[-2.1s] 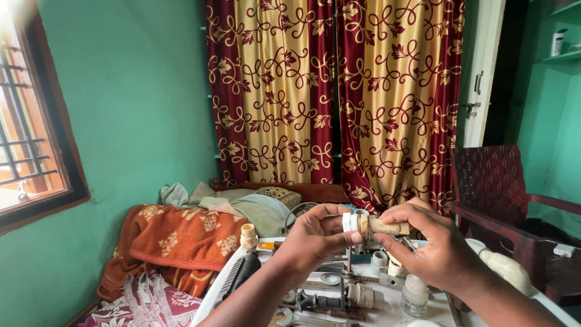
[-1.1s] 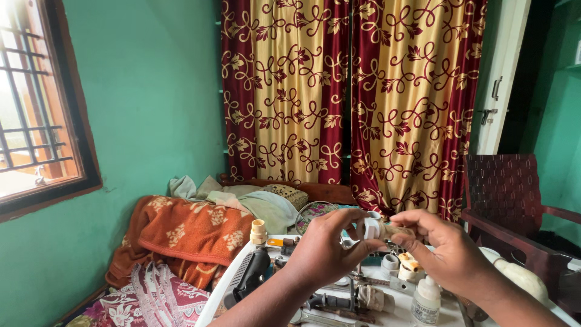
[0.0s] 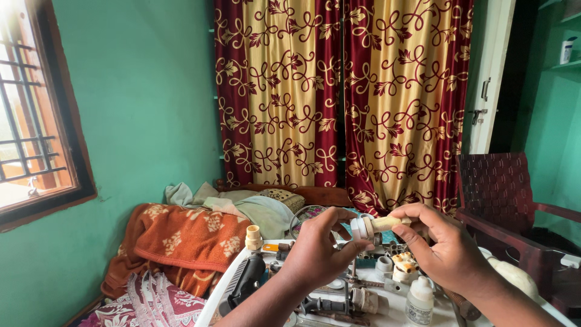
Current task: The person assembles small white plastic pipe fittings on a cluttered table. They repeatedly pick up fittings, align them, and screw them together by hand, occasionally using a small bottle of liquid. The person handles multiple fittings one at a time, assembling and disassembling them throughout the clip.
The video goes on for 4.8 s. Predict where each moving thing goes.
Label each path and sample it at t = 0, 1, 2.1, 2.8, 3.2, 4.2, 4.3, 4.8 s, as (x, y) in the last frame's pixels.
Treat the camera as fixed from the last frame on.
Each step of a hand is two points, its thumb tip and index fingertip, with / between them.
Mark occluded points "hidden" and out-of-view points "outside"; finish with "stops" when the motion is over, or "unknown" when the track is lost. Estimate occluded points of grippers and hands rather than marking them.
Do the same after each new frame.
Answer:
white plastic hex nut fitting: (360, 229) (360, 226) (374, 235) (373, 232) (363, 224) (362, 224) stops
short cream pipe with threaded end: (386, 223) (386, 219) (396, 229) (405, 230) (394, 221) (393, 225) (393, 225) (387, 227)
left hand: (371, 246)/(355, 216) (356, 212)/(363, 234) (388, 261)/(371, 221) (381, 254)/(371, 217) (377, 243)/(360, 213) (374, 242)/(362, 207) (375, 243)/(362, 208) (367, 235)/(363, 225)
right hand: (398, 230)/(395, 216) (401, 229)/(402, 215) (404, 234)/(393, 221) (419, 215)/(409, 243) (413, 224)/(400, 217) (412, 227)/(397, 225) (412, 227)/(398, 228) (408, 229)/(403, 239)

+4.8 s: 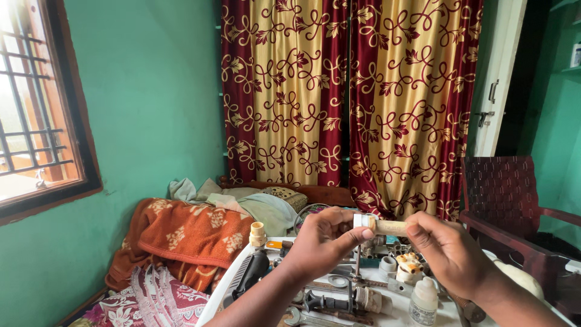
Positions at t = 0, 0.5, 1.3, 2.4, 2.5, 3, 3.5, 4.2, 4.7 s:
white plastic hex nut fitting: (361, 223) (359, 221) (387, 235) (370, 223) (369, 226) (368, 230) (364, 221) (328, 199) (340, 212)
short cream pipe with threaded end: (390, 227) (389, 225) (406, 237) (400, 222) (399, 223) (396, 227) (392, 215) (334, 227) (334, 238)
left hand: (371, 234)/(367, 224) (371, 233)/(364, 217) (395, 255)/(377, 222) (378, 234)/(369, 218) (380, 238)/(370, 220) (372, 245)/(363, 220) (370, 234)/(359, 211) (331, 198)/(329, 188) (337, 214)/(339, 199)
right hand: (411, 229)/(406, 239) (412, 220)/(407, 243) (415, 218)/(405, 253) (423, 215)/(414, 225) (421, 216)/(414, 227) (416, 217)/(410, 233) (434, 211)/(413, 212) (384, 257)/(385, 237) (371, 312)/(378, 290)

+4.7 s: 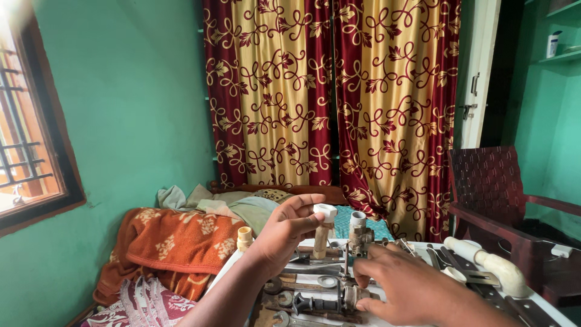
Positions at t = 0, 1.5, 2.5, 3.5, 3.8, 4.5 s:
white plastic hex nut fitting: (325, 213) (350, 239) (351, 236) (349, 237) (344, 232) (328, 218)
short cream pipe with threaded end: (320, 239) (338, 240) (335, 242) (331, 240) (325, 235) hidden
grey-white threaded coupling: (361, 299) (379, 236) (382, 216) (377, 232) (373, 234) (371, 298)
left hand: (322, 215)/(324, 199) (350, 252)/(348, 223) (353, 252)/(344, 234) (351, 252)/(349, 226) (345, 244)/(345, 220) (335, 230)/(333, 199)
right hand: (360, 310)/(366, 287) (373, 250)/(373, 226) (382, 236)/(386, 213) (385, 245)/(374, 223) (383, 245)/(370, 225) (373, 308)/(368, 286)

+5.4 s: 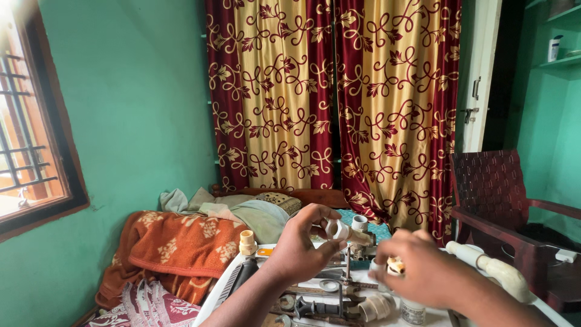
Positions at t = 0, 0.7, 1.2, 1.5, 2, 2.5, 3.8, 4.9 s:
white plastic hex nut fitting: (338, 230) (355, 243) (352, 243) (351, 240) (347, 234) (355, 239) (342, 232) (328, 219)
short cream pipe with threaded end: (358, 237) (374, 246) (366, 245) (366, 241) (364, 236) (368, 243) (359, 238) hidden
left hand: (344, 244)/(338, 218) (357, 259)/(353, 232) (359, 257)/(338, 242) (358, 251)/(341, 241) (356, 241)/(338, 237) (357, 256)/(353, 227) (347, 231)/(332, 236) (330, 219)/(321, 229)
right hand: (373, 283)/(383, 268) (378, 256)/(368, 232) (374, 253)/(364, 232) (385, 251)/(365, 231) (379, 249)/(365, 224) (368, 252)/(358, 237) (366, 253)/(356, 224) (354, 281)/(350, 269)

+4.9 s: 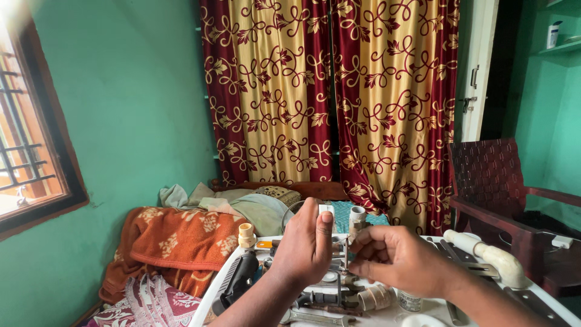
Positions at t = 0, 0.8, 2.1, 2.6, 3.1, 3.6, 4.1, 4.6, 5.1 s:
white plastic hex nut fitting: (326, 212) (327, 209) (338, 218) (337, 218) (334, 219) stops
short cream pipe with threaded end: hidden (364, 308) (370, 216) (370, 219) (368, 220) (365, 222) stops
left hand: (328, 212)/(319, 222) (316, 199)/(335, 204) (348, 232)/(342, 209) (345, 234)/(342, 207) (342, 233)/(339, 208) stops
right hand: (353, 273)/(349, 261) (370, 315)/(360, 291) (380, 229)/(372, 212) (382, 226)/(374, 217) (379, 229)/(373, 221) (377, 234)/(370, 218) (376, 235)/(374, 218) (374, 234)/(374, 219) (372, 241)/(376, 223)

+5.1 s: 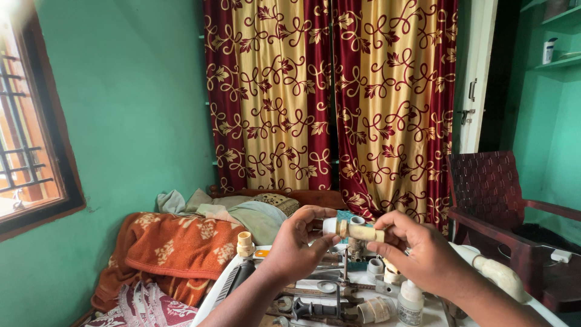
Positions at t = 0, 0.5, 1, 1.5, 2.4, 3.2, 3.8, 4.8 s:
white plastic hex nut fitting: (330, 226) (330, 226) (331, 228) (330, 227) (332, 228) (334, 230) (335, 231) (375, 224)
short cream pipe with threaded end: (362, 233) (361, 232) (361, 233) (360, 232) (360, 234) (362, 237) (363, 234) (391, 213)
left hand: (338, 238)/(334, 214) (339, 238)/(335, 215) (340, 238)/(336, 217) (339, 238)/(336, 216) (340, 240)/(337, 217) (340, 242)/(338, 218) (343, 245)/(341, 221) (349, 276)/(345, 245)
right hand: (371, 250)/(375, 232) (372, 250)/(373, 230) (371, 247)/(373, 232) (374, 249)/(372, 229) (371, 251)/(373, 233) (372, 255)/(373, 232) (375, 248)/(374, 226) (397, 214)/(398, 206)

